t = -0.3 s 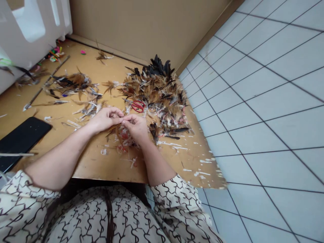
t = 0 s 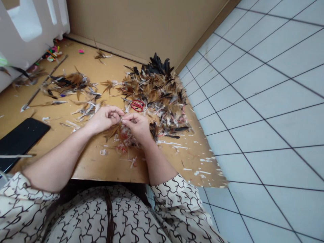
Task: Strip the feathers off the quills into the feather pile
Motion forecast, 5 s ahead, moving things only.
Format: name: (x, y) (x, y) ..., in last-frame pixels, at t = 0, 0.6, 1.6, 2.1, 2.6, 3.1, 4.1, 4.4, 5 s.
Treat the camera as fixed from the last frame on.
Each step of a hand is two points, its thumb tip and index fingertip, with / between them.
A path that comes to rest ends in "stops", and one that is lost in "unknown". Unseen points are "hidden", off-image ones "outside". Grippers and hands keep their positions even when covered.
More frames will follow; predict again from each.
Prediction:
left hand: (121, 122)/(124, 117) (121, 118)/(120, 121) (121, 121)/(123, 126) (125, 124)/(122, 118) (119, 124)/(122, 118) (119, 125)/(122, 124) (124, 122)/(123, 122) (129, 121)/(122, 119) (127, 120)/(124, 120)
right hand: (120, 119)/(123, 121) (120, 120)/(123, 121) (123, 122)/(126, 121) (122, 121)/(125, 119) (121, 122)/(122, 121) (122, 123)/(117, 124) (122, 120)/(119, 123) (123, 121)/(119, 122) (127, 119)/(124, 121)

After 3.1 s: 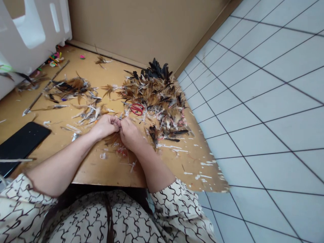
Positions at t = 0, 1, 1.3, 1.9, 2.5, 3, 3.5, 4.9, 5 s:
left hand: (118, 129)/(121, 128) (123, 126)/(123, 126) (128, 125)/(122, 123) (126, 124)/(123, 124) (116, 124)/(120, 124) (118, 117)/(118, 119) (125, 112)/(119, 118) (122, 116)/(122, 113) (123, 117)/(123, 113)
right hand: (121, 126)/(116, 127) (121, 124)/(119, 126) (122, 125)/(119, 125) (127, 123)/(124, 125) (130, 121)/(126, 124) (129, 124)/(130, 127) (131, 124)/(127, 127) (126, 121)/(126, 126) (126, 122)/(126, 126)

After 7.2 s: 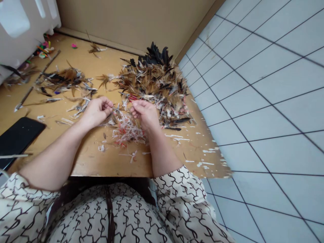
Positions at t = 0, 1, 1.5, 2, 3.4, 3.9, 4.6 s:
small brown feather tuft with white quills: (115, 111) (119, 115) (116, 112) (120, 109) (110, 97) (107, 92) (119, 105)
left hand: (113, 111)/(112, 108) (112, 115)/(111, 118) (107, 108)/(109, 103) (116, 109)/(120, 103) (110, 101)/(107, 100) (111, 97)/(106, 97) (120, 107)/(115, 105)
right hand: (131, 102)/(133, 105) (125, 121)/(127, 124) (121, 115)/(123, 110) (122, 109)/(125, 112) (116, 110)/(113, 110) (118, 111)/(121, 112) (116, 111)/(121, 112)

